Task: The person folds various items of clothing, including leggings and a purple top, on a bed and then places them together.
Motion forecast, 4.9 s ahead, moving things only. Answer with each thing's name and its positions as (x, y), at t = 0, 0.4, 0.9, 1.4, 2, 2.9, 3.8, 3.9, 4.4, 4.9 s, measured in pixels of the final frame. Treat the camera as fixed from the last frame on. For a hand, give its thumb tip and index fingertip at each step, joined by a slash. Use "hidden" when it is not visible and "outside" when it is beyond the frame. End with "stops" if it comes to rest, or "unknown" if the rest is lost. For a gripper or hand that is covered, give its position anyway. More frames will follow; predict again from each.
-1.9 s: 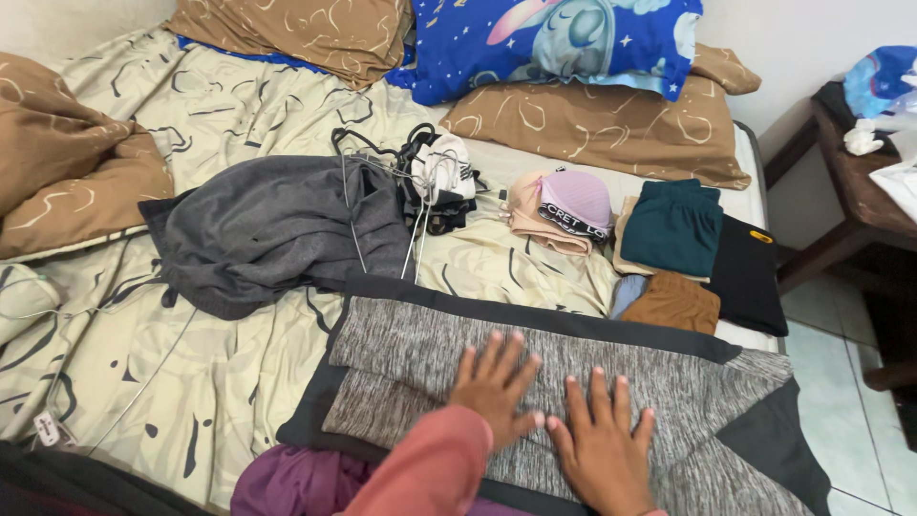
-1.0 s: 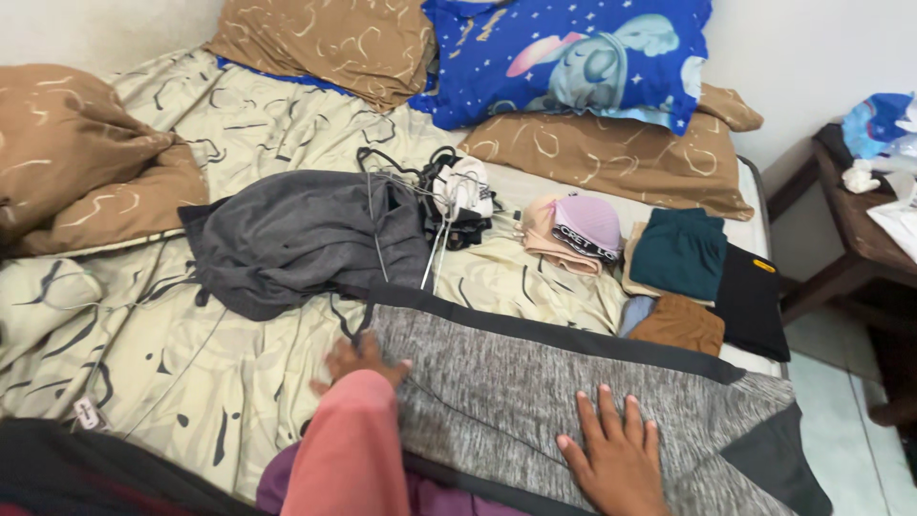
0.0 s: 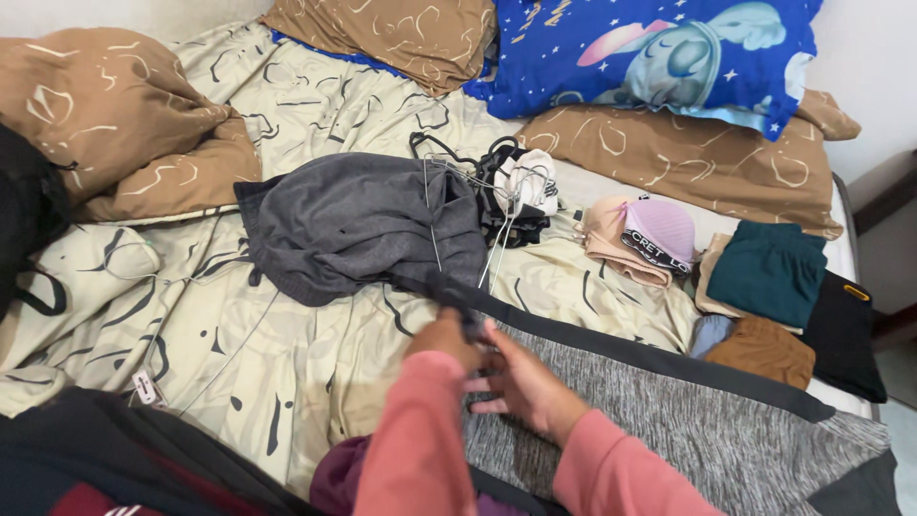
dark grey top with heathered panels: (630, 423) (648, 424) (665, 436) (690, 435) (737, 488) (769, 494) (800, 510) (791, 508) (784, 499) (761, 487)
left hand: (482, 356)/(449, 323) (514, 358)/(497, 339) (541, 317)/(502, 297) (633, 399)/(591, 338) (669, 497)/(648, 409) outside/(713, 467) outside/(723, 469) outside/(723, 467) outside/(735, 445) (751, 509)/(703, 420)
right hand: (492, 324)/(470, 339) (514, 353)/(499, 351) (544, 339)/(534, 323) (758, 380)/(740, 352) (852, 480)/(837, 448) outside/(881, 501) outside outside (852, 515)/(892, 482) (856, 515)/(886, 502)

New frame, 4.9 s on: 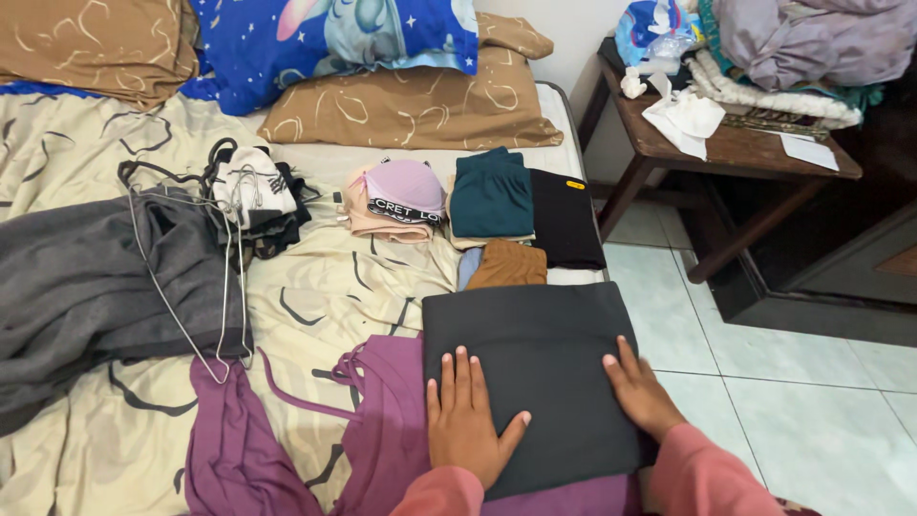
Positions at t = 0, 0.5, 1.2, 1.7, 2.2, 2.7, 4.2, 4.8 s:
dark grey top with heathered panels: (537, 384) (540, 384) (534, 386) (552, 389) (570, 374) (506, 382) (487, 425) (488, 434)
left hand: (523, 412)/(471, 353) (518, 375)/(491, 323) (463, 390)/(408, 367) (517, 450)/(490, 392) (509, 405)/(509, 388) (522, 429)/(541, 417) (368, 485)/(351, 425) (408, 435)/(359, 367)
right hand: (609, 368)/(632, 345) (532, 343)/(549, 300) (507, 358)/(525, 322) (459, 392)/(469, 403) (514, 349)/(511, 350) (497, 336)/(458, 336) (598, 428)/(606, 402) (588, 434)/(607, 361)

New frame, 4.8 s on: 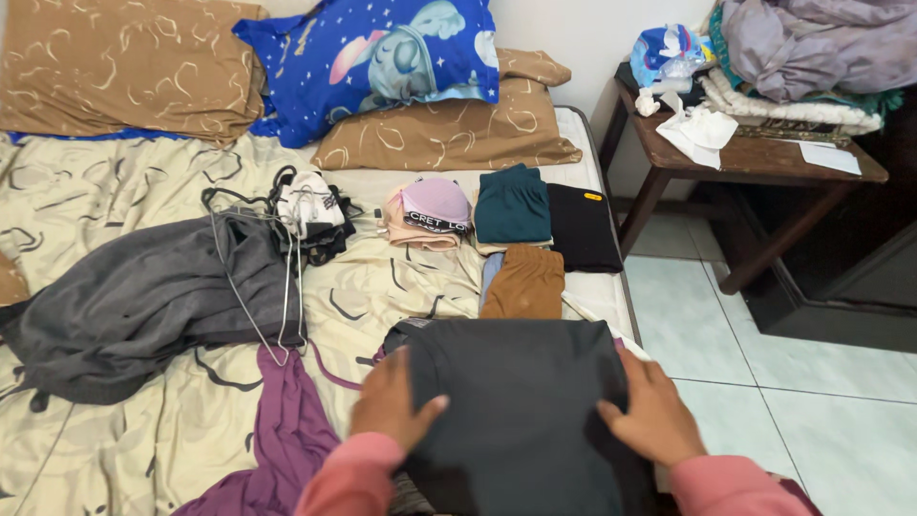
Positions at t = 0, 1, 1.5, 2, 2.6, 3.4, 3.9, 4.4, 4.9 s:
left hand: (445, 408)/(403, 352) (502, 372)/(481, 331) (498, 377)/(469, 337) (569, 497)/(540, 416) outside (566, 485)/(555, 450) (567, 459)/(539, 406) (552, 450)/(528, 402) (563, 458)/(535, 403)
right hand: (600, 408)/(616, 346) (562, 358)/(579, 327) (594, 361)/(610, 332) (606, 450)/(615, 401) (653, 444)/(657, 404) (642, 414)/(643, 410) (632, 415)/(644, 398) (658, 438)/(653, 402) (650, 427)/(658, 396)

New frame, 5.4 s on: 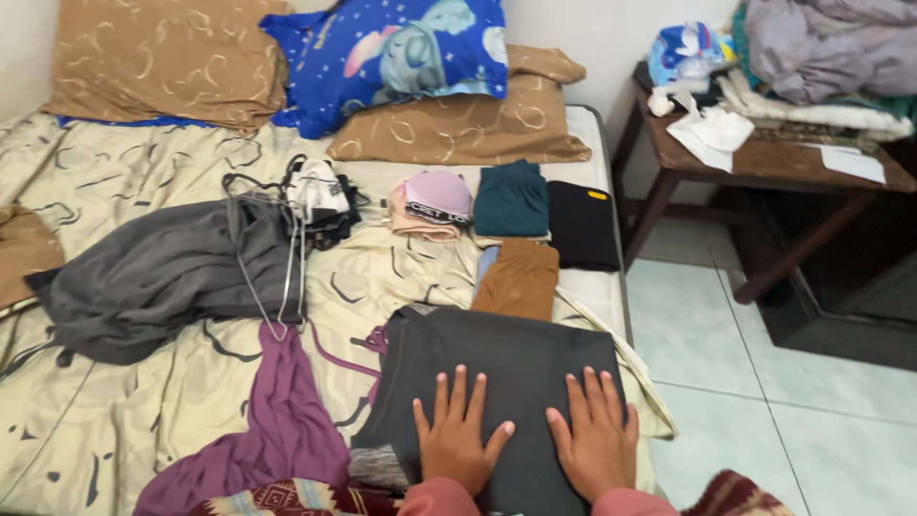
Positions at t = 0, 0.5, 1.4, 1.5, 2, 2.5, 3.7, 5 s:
purple garment: (284, 430) (284, 430) (284, 430) (284, 430) (270, 413) (276, 410) (325, 386) (309, 353)
left hand: (509, 421)/(480, 372) (433, 400)/(403, 360) (456, 438)/(428, 384) (425, 429)/(396, 377) (303, 442)/(272, 415) (307, 455)/(279, 445) (288, 325)/(299, 352) (316, 336)/(223, 315)
right hand: (552, 410)/(571, 376) (578, 408)/(595, 379) (566, 418)/(582, 381) (565, 418)/(582, 382) (410, 421)/(417, 386) (344, 469)/(353, 424) (293, 470)/(291, 426) (304, 304)/(314, 311)

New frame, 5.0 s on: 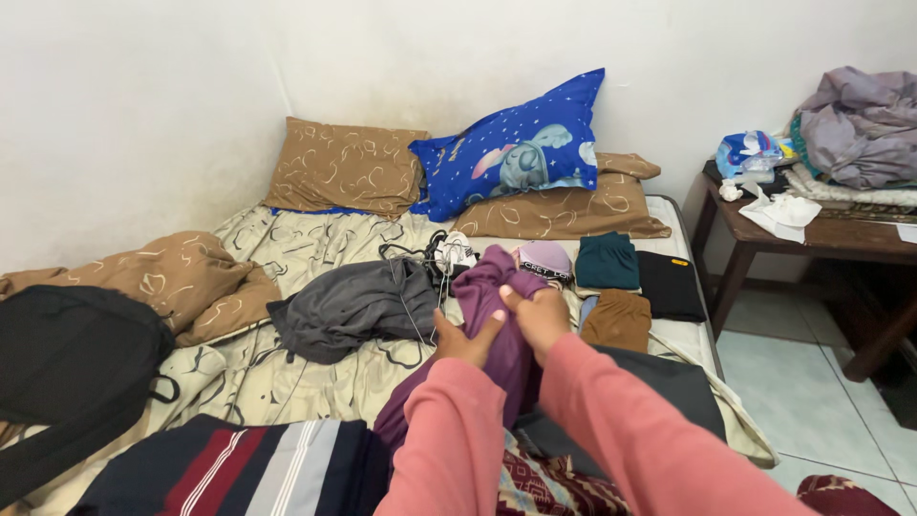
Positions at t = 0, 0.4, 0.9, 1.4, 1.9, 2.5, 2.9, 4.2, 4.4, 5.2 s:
purple garment: (494, 330) (511, 329) (528, 323) (532, 328) (509, 350) (466, 378) (453, 382) (533, 355) stops
left hand: (500, 318)/(433, 313) (530, 338)/(479, 315) (540, 355)/(512, 332) (493, 302)/(487, 297) (463, 289)/(455, 299) (439, 438)/(418, 411) (421, 470)/(410, 440) (412, 487)/(413, 469) (423, 401)/(429, 392) (468, 364)/(473, 361)
right hand: (502, 292)/(502, 300) (528, 280)/(532, 288) (570, 258)/(575, 253) (573, 285)/(573, 299) (478, 451)/(475, 448) (516, 370)/(513, 363) (520, 363)/(517, 360) (611, 336)/(621, 317) (563, 371)/(561, 351) (579, 430)/(562, 394)

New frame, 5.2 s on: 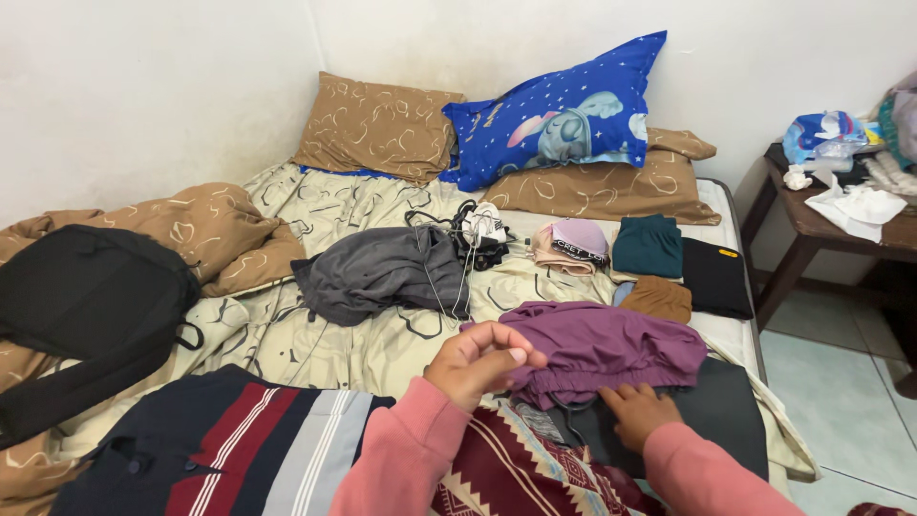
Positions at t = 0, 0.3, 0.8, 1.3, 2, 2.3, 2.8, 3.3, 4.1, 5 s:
purple garment: (599, 351) (602, 348) (596, 318) (583, 335) (544, 323) (524, 311) (529, 318) (500, 296) (490, 277) (547, 305)
black plastic hanger: (573, 406) (588, 372) (624, 292) (645, 290) (640, 293) (626, 303) (630, 222) (498, 266) (445, 271) (445, 271)
left hand: (517, 352)/(523, 350) (515, 353)/(520, 356) (552, 318)/(518, 288) (527, 308)/(512, 296) (479, 305)/(488, 312) (488, 305)/(495, 309) (500, 320)/(481, 318) (551, 349)/(522, 329) (550, 356)/(531, 336) (531, 361)/(513, 330)
right hand: (618, 428)/(601, 388) (616, 382)/(620, 377) (642, 306)/(658, 301) (678, 289)/(706, 283) (670, 284)/(692, 284) (652, 296)/(668, 286) (653, 239)/(656, 241) (499, 265)/(501, 271) (479, 273)/(472, 276) (570, 349)/(560, 352)

